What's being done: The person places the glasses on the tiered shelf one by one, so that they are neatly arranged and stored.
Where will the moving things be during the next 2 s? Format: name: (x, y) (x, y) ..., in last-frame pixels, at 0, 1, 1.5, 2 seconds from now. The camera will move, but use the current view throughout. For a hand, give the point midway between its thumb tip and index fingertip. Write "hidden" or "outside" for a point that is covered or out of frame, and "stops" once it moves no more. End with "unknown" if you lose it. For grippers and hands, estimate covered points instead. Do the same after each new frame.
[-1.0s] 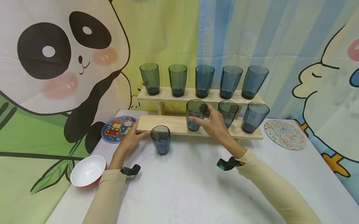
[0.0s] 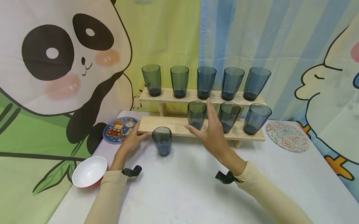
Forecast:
dark blue translucent glass: (163, 141) (162, 141) (161, 126) (163, 113)
right hand: (194, 113) (160, 138) (158, 123) (160, 108)

